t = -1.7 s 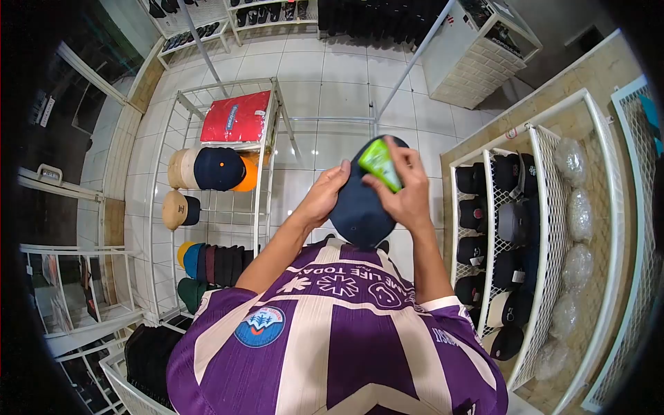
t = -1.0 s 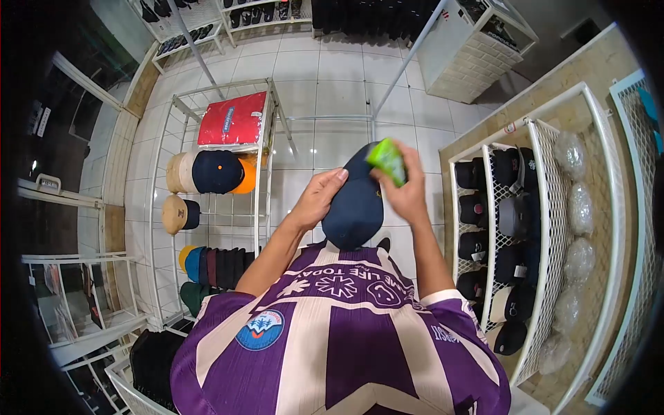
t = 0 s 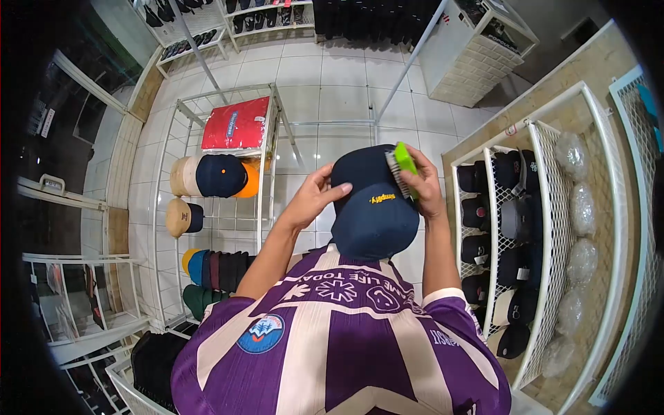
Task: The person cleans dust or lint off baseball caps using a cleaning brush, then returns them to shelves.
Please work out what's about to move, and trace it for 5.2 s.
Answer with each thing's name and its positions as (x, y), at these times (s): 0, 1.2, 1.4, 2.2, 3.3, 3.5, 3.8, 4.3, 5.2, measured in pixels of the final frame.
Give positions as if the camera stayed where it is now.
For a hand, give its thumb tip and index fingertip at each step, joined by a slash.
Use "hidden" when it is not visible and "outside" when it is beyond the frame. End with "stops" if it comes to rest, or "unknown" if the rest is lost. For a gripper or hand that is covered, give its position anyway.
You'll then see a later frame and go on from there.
navy baseball cap with yellow lettering: (373, 201) (357, 203) (366, 206) (342, 184) (342, 178) (348, 176) (352, 177) (375, 189) (365, 189)
green cleaning brush: (404, 170) (403, 181) (395, 156) (360, 198) (357, 195) (398, 168) (407, 169) (421, 180) (393, 162)
left hand: (348, 183)/(352, 166) (332, 185)/(340, 164) (343, 189)/(349, 165) (341, 180)/(344, 175) (334, 155)/(340, 159) (332, 152)/(340, 152) (327, 159)/(335, 152) (328, 187)/(351, 173) (344, 204)/(350, 196)
right hand: (400, 174)/(399, 145) (392, 198)/(397, 160) (383, 175)/(397, 135) (349, 211)/(361, 172) (349, 209)/(356, 178) (386, 168)/(403, 148) (400, 168)/(411, 154) (420, 187)/(419, 156) (381, 173)/(396, 142)

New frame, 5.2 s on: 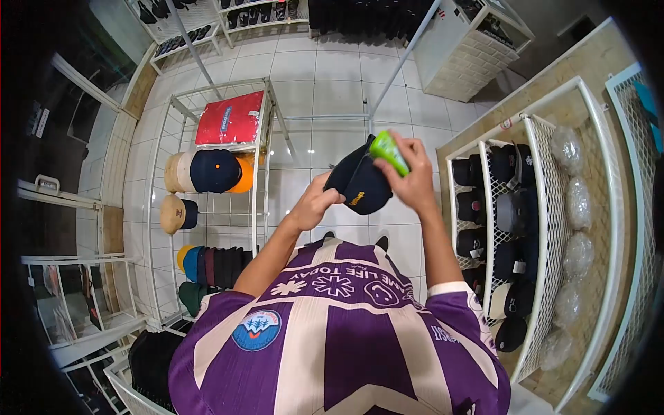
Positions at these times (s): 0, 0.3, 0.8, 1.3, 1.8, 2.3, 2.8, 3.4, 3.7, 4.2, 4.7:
navy baseball cap with yellow lettering: (361, 181) (362, 185) (367, 176) (360, 191) (364, 177) (362, 179) (368, 155) (365, 194) (367, 201) (382, 189) (370, 191)
green cleaning brush: (389, 154) (385, 158) (420, 152) (385, 167) (415, 155) (426, 170) (421, 170) (396, 162) (382, 159) (369, 158) (389, 152)
left hand: (339, 196)/(346, 187) (335, 196)/(341, 192) (335, 197)/(342, 185) (340, 200)/(346, 196) (318, 185)/(328, 181) (325, 151)/(329, 149) (356, 190)/(355, 151) (347, 161)/(340, 167) (352, 170)/(346, 175) stops
right hand: (377, 164)/(391, 134) (374, 168)/(387, 138) (405, 155)/(425, 130) (374, 178)/(386, 145) (405, 154)/(420, 138) (400, 177)/(406, 165) (406, 152)/(406, 150) (387, 164)/(406, 151) (372, 164)/(396, 145) (362, 162)/(383, 140) (379, 157)/(403, 139)

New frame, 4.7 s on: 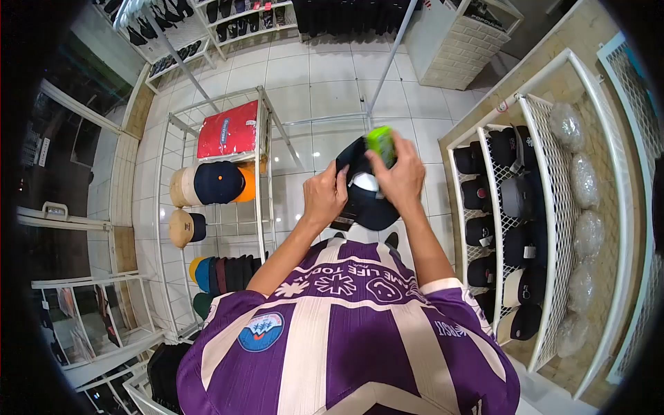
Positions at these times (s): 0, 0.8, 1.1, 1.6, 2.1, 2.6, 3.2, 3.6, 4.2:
navy baseball cap with yellow lettering: (365, 188) (356, 172) (367, 182) (370, 203) (374, 187) (374, 175) (374, 171) (381, 183) (374, 191)
green cleaning brush: (381, 147) (391, 147) (389, 156) (366, 163) (365, 155) (352, 170) (355, 167) (393, 148) (390, 152)
left hand: (344, 170)/(342, 171) (332, 159)/(328, 169) (345, 169)/(337, 178) (352, 195)/(359, 178) (354, 199)/(360, 179) (347, 199)/(355, 175) (348, 189)/(355, 170) (356, 198)/(366, 176) (358, 199)/(369, 175)
right hand: (371, 153)/(393, 133) (375, 153)/(402, 133) (381, 167)/(398, 147) (372, 180)/(364, 146) (359, 165)/(372, 136) (350, 177)/(359, 150) (352, 171)/(363, 146) (385, 161)/(393, 134) (377, 153)/(402, 141)

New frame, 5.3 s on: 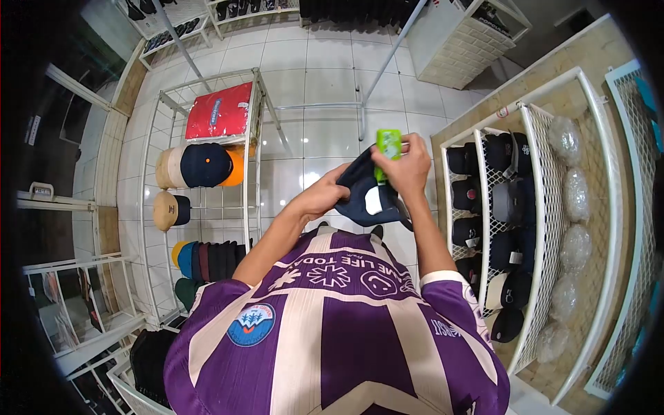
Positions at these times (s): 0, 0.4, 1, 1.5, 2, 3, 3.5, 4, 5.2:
navy baseball cap with yellow lettering: (368, 190) (369, 187) (366, 189) (349, 180) (352, 158) (361, 176) (360, 173) (363, 173) (366, 153)
green cleaning brush: (388, 150) (391, 147) (392, 149) (443, 149) (407, 169) (373, 131) (361, 140) (373, 126) (395, 138)
left hand: (349, 198)/(364, 169) (349, 195)/(363, 169) (347, 201)/(360, 169) (321, 177)/(327, 154) (329, 165)/(331, 149) (350, 170)/(354, 153) (341, 168)/(342, 156) (351, 168)/(352, 153) (353, 167)/(354, 152)
right hand: (374, 150)/(400, 143) (378, 147)/(404, 141) (380, 150)/(406, 144) (445, 140)/(441, 131) (408, 161)/(396, 150) (365, 135)/(390, 114) (355, 148)/(373, 122) (363, 128)/(386, 111) (381, 146)/(401, 118)

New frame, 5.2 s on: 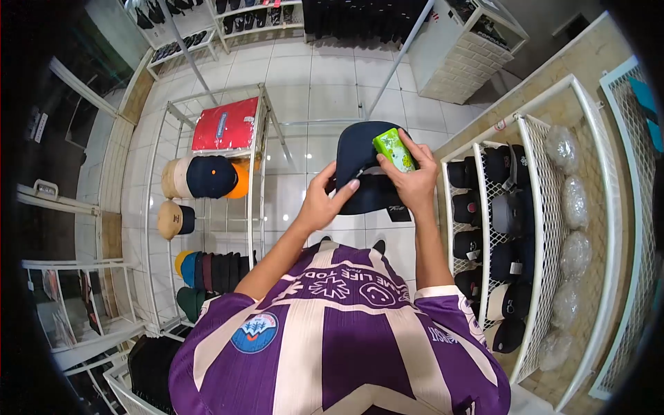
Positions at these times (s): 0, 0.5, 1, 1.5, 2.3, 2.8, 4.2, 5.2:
navy baseball cap with yellow lettering: (367, 166) (354, 180) (351, 180) (352, 173) (348, 170) (363, 168) (357, 191) (365, 176)
green cleaning brush: (394, 151) (368, 155) (356, 163) (385, 150) (400, 153) (435, 149) (383, 145) (446, 146)
left hand: (355, 179)/(356, 165) (347, 174)/(349, 176) (346, 174)/(344, 176) (341, 175)/(339, 179) (332, 169)/(334, 171) (321, 172)/(326, 162) (343, 178)/(349, 169) (327, 174)/(333, 166)
right hand: (381, 160)/(400, 132) (361, 162)/(380, 132) (347, 173)/(365, 142) (372, 155)/(397, 132) (390, 155)/(413, 137) (410, 153)/(438, 126) (375, 156)/(388, 123) (433, 142)/(450, 124)

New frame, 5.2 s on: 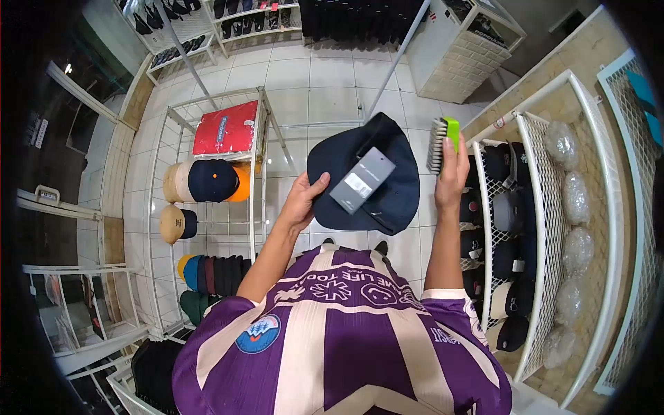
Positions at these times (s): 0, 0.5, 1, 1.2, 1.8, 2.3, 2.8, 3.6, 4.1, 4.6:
navy baseball cap with yellow lettering: (365, 176) (376, 184) (363, 196) (364, 211) (367, 208) (364, 180) (353, 150) (363, 174) (379, 190) (450, 200)
green cleaning brush: (445, 144) (422, 149) (406, 146) (361, 162) (358, 161) (395, 159) (358, 195) (398, 164) (394, 154) (583, 216)
left hand: (327, 175)/(333, 167) (312, 162)/(331, 155) (339, 168)/(335, 171) (347, 179)/(338, 183) (347, 180)/(338, 182) (344, 165)/(341, 164) (331, 163)/(336, 170) (345, 180)/(336, 200) (355, 189)/(343, 194) (442, 174)/(427, 178)
right hand: (432, 141)/(448, 122) (407, 167)/(409, 147) (399, 146)/(413, 126) (357, 175)/(372, 146) (351, 176)/(368, 146) (391, 171)/(410, 142) (356, 209)/(366, 175) (393, 173)/(411, 148) (381, 161)/(407, 142) (574, 221)/(595, 212)

